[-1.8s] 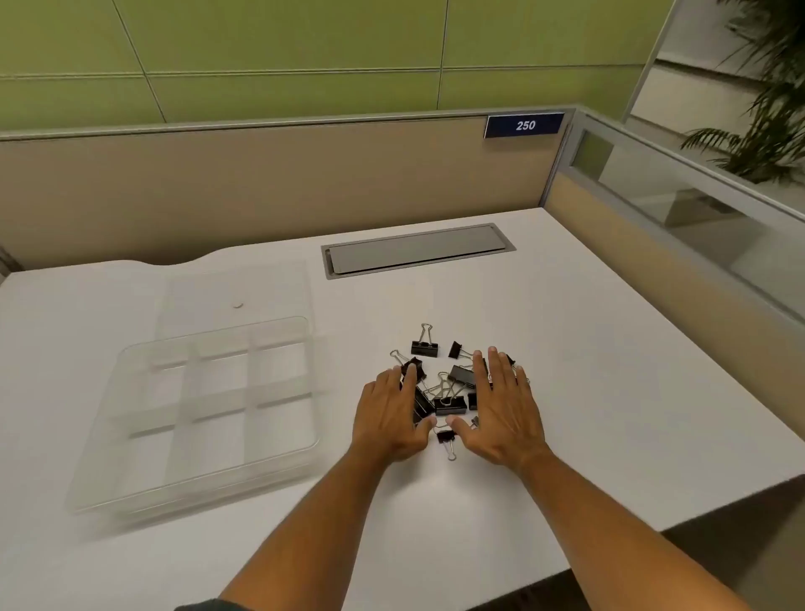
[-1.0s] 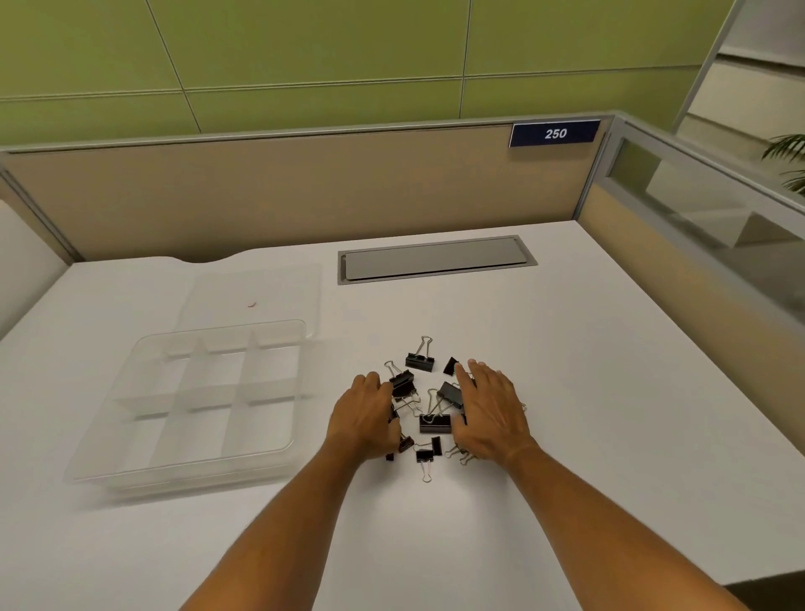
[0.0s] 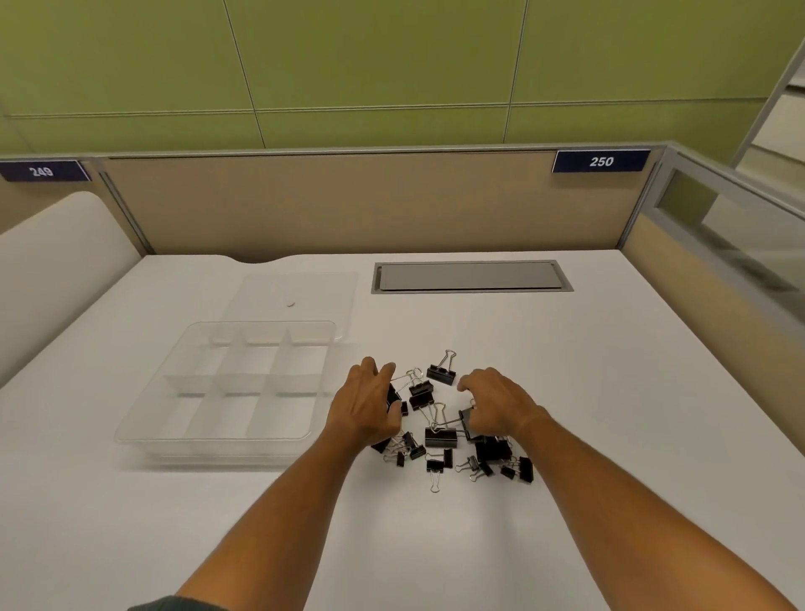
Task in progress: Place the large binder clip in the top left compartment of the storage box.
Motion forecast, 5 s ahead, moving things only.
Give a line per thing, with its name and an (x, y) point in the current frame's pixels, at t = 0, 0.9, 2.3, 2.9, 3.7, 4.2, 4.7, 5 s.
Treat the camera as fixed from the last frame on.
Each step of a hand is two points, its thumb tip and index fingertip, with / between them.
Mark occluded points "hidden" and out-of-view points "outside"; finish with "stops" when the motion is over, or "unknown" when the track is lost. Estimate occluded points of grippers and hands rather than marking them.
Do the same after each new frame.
large black binder clip: (392, 396) (373, 386) (197, 351) (214, 360) hidden hidden (206, 371) (206, 371)
large black binder clip: (468, 421) (444, 385) (251, 349) (239, 346) (188, 366) stops
left hand: (401, 401)/(391, 365) (378, 392)/(363, 375) (192, 355)/(184, 355) (206, 356)/(201, 346) (161, 365)/(156, 327) (190, 364)/(184, 317) (275, 380)/(267, 326) (330, 397)/(322, 340)
right hand: (478, 414)/(459, 386) (428, 400)/(439, 380) (254, 346)/(259, 347) (237, 343)/(246, 341) (204, 352)/(204, 339) (210, 368)/(236, 324) (290, 388)/(328, 342) (347, 404)/(384, 356)

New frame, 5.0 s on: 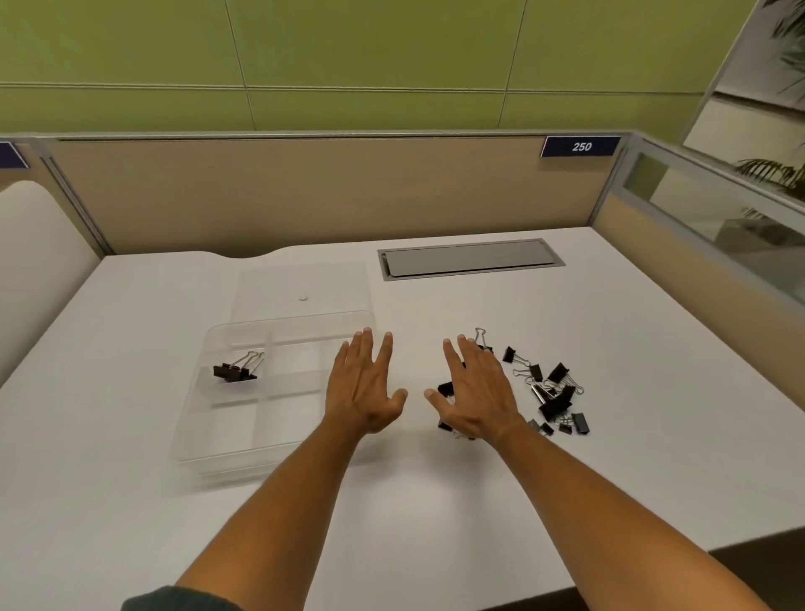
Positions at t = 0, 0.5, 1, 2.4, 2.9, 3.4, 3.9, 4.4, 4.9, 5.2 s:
large black binder clip: (485, 349) (485, 349) (485, 349) (483, 345) (442, 340) (358, 348) (268, 363) (251, 366) stops
large black binder clip: (496, 405) (496, 405) (492, 406) (521, 352) (476, 337) (401, 338) (338, 347) (322, 346) (273, 348) (243, 360)
left hand: (407, 383)/(388, 328) (460, 407)/(444, 351) (457, 408)/(440, 356) (487, 346)/(474, 328) (449, 338)/(434, 330) (368, 349)/(347, 337) (270, 363)/(253, 357) (255, 361)/(235, 349) (230, 372)/(204, 327) (215, 378)/(186, 332)
right hand: (428, 387)/(450, 337) (490, 404)/(507, 359) (483, 407)/(498, 390) (511, 349)/(518, 348) (468, 336)/(471, 332) (393, 336)/(400, 336) (330, 342)/(340, 337) (311, 337)/(320, 334) (270, 345)/(270, 329) (253, 351)/(246, 338)

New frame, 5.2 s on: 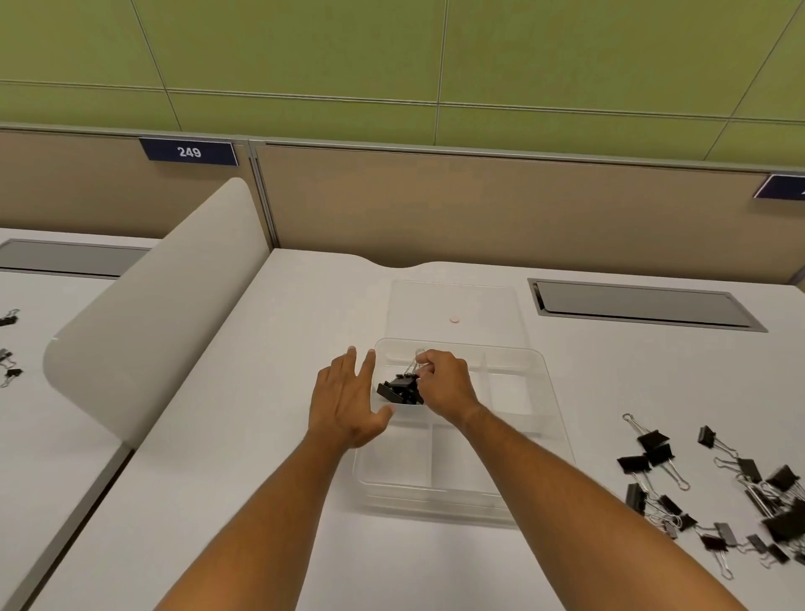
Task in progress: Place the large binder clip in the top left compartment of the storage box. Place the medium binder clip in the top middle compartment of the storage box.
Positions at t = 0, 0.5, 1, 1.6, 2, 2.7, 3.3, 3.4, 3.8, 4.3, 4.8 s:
large black binder clip: (786, 524) (786, 524) (786, 524) (786, 524) (777, 522) (760, 518) (754, 478) (742, 468) (673, 434) (579, 398) (482, 383)
left hand: (393, 399)/(369, 345) (403, 400)/(381, 345) (479, 412)/(457, 350) (614, 454)/(594, 383) (692, 494)/(668, 418) (687, 507)/(657, 433) (679, 483)/(654, 409) (671, 475)/(648, 401) (598, 446)/(577, 376) (524, 421)/(491, 351) (443, 406)/(407, 344)
right hand: (429, 377)/(419, 360) (430, 391)/(436, 354) (492, 415)/(518, 363) (641, 464)/(678, 415) (727, 504)/(768, 458) (773, 530)/(785, 519) (766, 494)/(771, 452) (745, 485)/(753, 450) (660, 438)/(679, 437) (580, 403)/(587, 402) (482, 382)/(492, 370)

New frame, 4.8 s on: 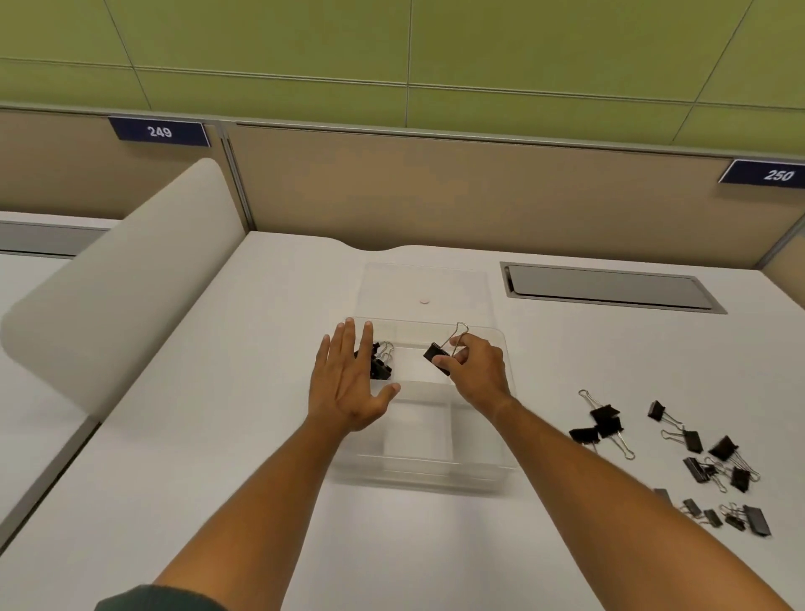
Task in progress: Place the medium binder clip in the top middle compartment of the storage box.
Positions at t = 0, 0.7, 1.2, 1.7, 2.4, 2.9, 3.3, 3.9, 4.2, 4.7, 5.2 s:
large black binder clip: (439, 358) (368, 363) (361, 365) stops
medium black binder clip: (609, 427) (609, 427) (609, 427) (609, 427) (609, 427) (609, 427) (624, 430) (663, 426) (662, 411) (598, 379) (515, 362)
medium black binder clip: (604, 413) (604, 413) (604, 413) (604, 413) (604, 413) (604, 413) (604, 413) (619, 421) (622, 403) (559, 376) (438, 354)
left hand: (397, 379)/(365, 320) (349, 378)/(319, 326) (366, 375)/(342, 318) (447, 391)/(426, 328) (586, 440)/(562, 368) (593, 445)/(567, 380) (608, 435)/(592, 382) (606, 431)/(617, 413) (630, 417)/(623, 396) (569, 390)/(560, 368) (443, 365)/(436, 357)
right hand: (438, 356)/(449, 346) (377, 352)/(376, 353) (396, 369)/(412, 330) (468, 396)/(498, 352) (613, 443)/(642, 401) (612, 440)/(609, 413) (627, 434)/(629, 415) (664, 428)/(664, 419) (661, 413)/(667, 405) (593, 382)/(596, 369) (515, 365)/(514, 355)

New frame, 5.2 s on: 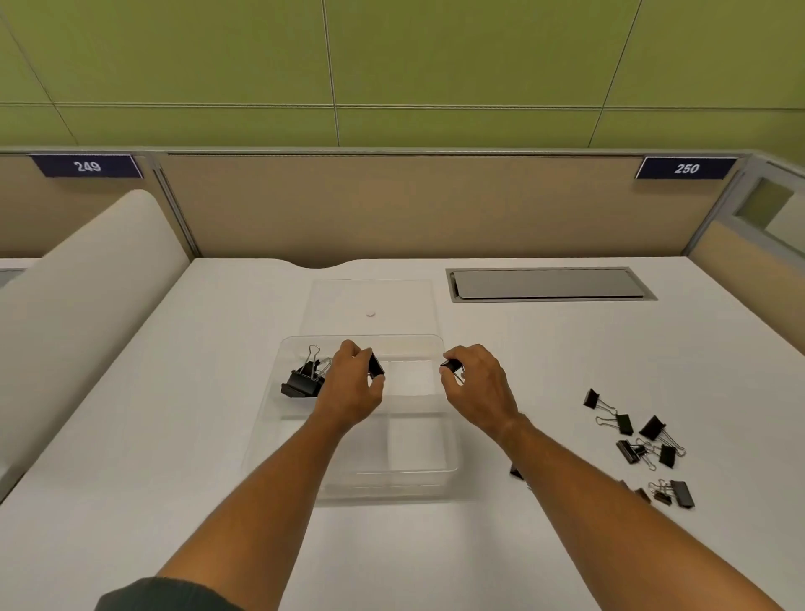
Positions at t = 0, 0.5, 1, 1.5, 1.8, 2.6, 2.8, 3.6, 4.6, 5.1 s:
medium black binder clip: (452, 365) (440, 359) (384, 354) (381, 370) (380, 379) stops
medium black binder clip: (375, 365) (378, 369) (346, 388) stops
medium black binder clip: (516, 472) hidden hidden hidden hidden hidden hidden (520, 468) (434, 407) (359, 375)
medium black binder clip: (520, 427) (520, 427) (520, 427) (520, 427) (520, 427) (520, 427) (520, 427) (520, 427) (508, 420) (491, 384)
left hand: (378, 376)/(372, 368) (378, 377)/(376, 357) (357, 356)/(338, 311) (316, 362)/(301, 318) (325, 369)/(311, 322) (439, 414)/(428, 353) (481, 434)/(473, 372) (517, 480)/(521, 459) (445, 418)/(431, 404) (365, 382)/(352, 374)
right hand: (446, 369)/(446, 359) (428, 360)/(430, 350) (372, 365)/(373, 342) (357, 380)/(342, 351) (358, 376)/(362, 341) (462, 414)/(487, 371) (503, 433)/(526, 385) (555, 451)/(566, 401) (510, 425)/(507, 420) (486, 388)/(487, 372)

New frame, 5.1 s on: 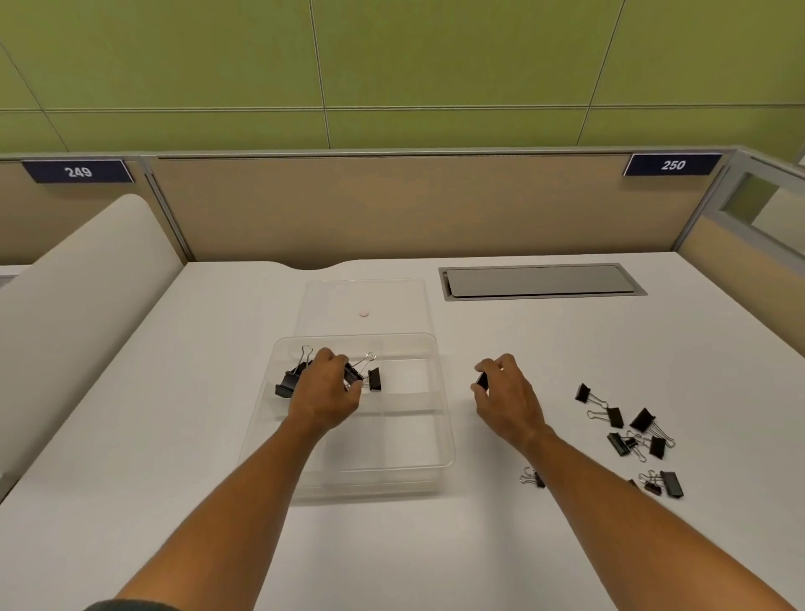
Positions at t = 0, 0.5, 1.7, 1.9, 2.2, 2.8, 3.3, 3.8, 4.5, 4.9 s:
medium black binder clip: (483, 380) (469, 363) (349, 373) stops
left hand: (359, 381)/(345, 373) (366, 379)/(353, 364) (292, 377)/(288, 342) (303, 387)/(298, 349) (308, 387)/(308, 370) (278, 377)/(285, 360) (287, 369)/(286, 366) (284, 370)/(282, 349) (358, 383)/(341, 335) (446, 405)/(428, 352)
right hand: (479, 384)/(480, 369) (458, 367)/(462, 354) (339, 382)/(338, 347) (342, 376)/(346, 342) (346, 379)/(351, 346) (314, 360)/(314, 351) (314, 356)/(305, 362) (330, 363)/(316, 342) (381, 386)/(402, 345) (472, 411)/(497, 367)

